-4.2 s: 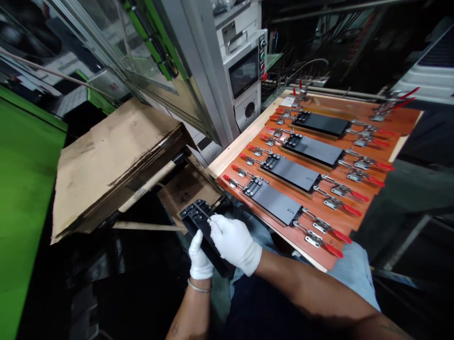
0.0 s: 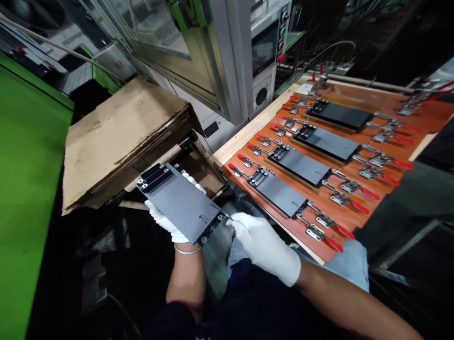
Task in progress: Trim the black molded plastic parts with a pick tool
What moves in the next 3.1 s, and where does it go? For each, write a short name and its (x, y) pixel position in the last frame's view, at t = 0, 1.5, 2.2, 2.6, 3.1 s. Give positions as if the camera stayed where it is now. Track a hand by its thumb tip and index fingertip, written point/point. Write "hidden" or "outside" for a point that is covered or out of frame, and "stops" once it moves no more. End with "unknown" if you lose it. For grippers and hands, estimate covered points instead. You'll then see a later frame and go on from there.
thin metal pick tool: (224, 213) (224, 223) (222, 213) (213, 233) (215, 242)
right hand: (236, 222)/(225, 227) (236, 231)/(235, 244) (234, 228)/(228, 238) (229, 242)/(229, 256) (232, 251)/(229, 259)

